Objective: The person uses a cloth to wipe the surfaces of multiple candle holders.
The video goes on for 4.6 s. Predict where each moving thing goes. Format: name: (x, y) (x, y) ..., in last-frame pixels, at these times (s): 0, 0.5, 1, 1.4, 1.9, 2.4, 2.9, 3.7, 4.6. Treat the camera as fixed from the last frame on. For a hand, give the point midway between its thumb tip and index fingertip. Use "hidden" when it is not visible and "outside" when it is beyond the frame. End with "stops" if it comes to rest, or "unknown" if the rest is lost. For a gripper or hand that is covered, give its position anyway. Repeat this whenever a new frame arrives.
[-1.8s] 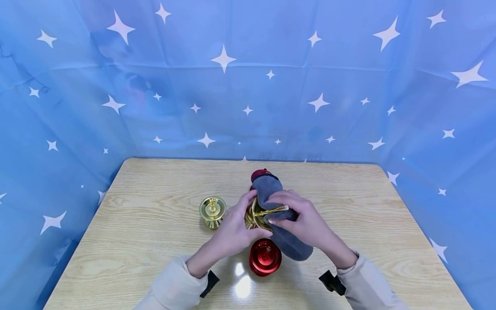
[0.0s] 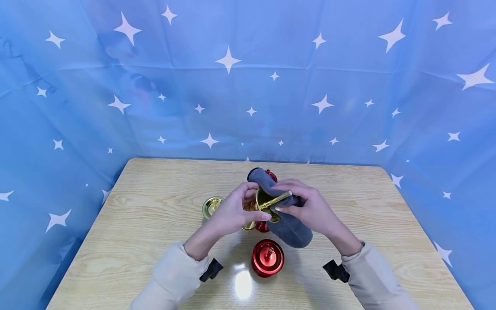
gold candle holder: (257, 208) (257, 214) (257, 214) (253, 211) (254, 197) (252, 197) (260, 207) stops
dark grey cloth: (284, 215) (285, 221) (286, 221) (293, 218) (288, 198) (276, 212) (288, 217) (287, 218) (287, 223)
left hand: (272, 200) (276, 206) (277, 208) (268, 206) (264, 194) (263, 194) (273, 201) stops
right hand: (280, 200) (278, 211) (279, 212) (296, 200) (300, 189) (280, 205) (287, 201) stops

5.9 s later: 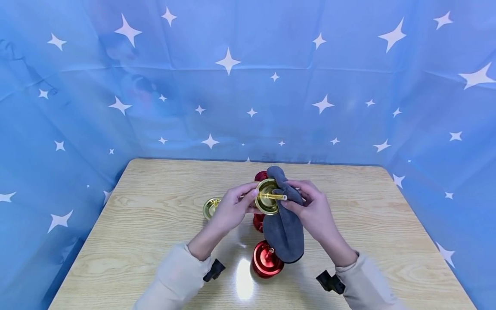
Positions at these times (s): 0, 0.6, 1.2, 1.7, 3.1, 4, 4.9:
left hand: (267, 188) (270, 198) (263, 192) (267, 196) (252, 179) (266, 184) (271, 196)

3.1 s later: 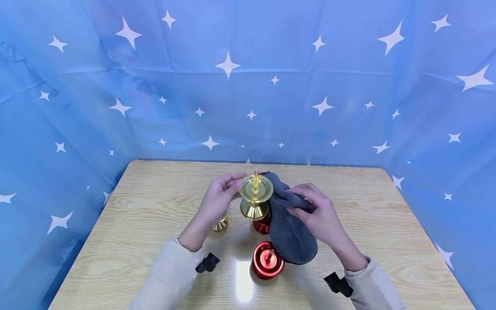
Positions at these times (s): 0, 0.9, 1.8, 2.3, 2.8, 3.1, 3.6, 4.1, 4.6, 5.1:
gold candle holder: (255, 197) (265, 196) (265, 196) (266, 195) (265, 196) (267, 194) (265, 195) stops
left hand: (251, 180) (265, 185) (271, 197) (270, 197) (270, 197) (271, 194) (271, 195) stops

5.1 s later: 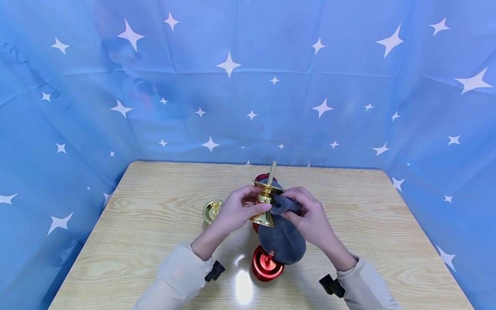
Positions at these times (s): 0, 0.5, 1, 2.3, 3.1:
gold candle holder: (266, 200) (263, 201) (265, 201) (186, 196) (179, 216)
dark grey cloth: (284, 226) (285, 225) (286, 224) (332, 225) (343, 223)
left hand: (273, 198) (270, 200) (267, 189) (187, 191) (181, 214)
right hand: (287, 205) (287, 206) (289, 205) (340, 202) (350, 203)

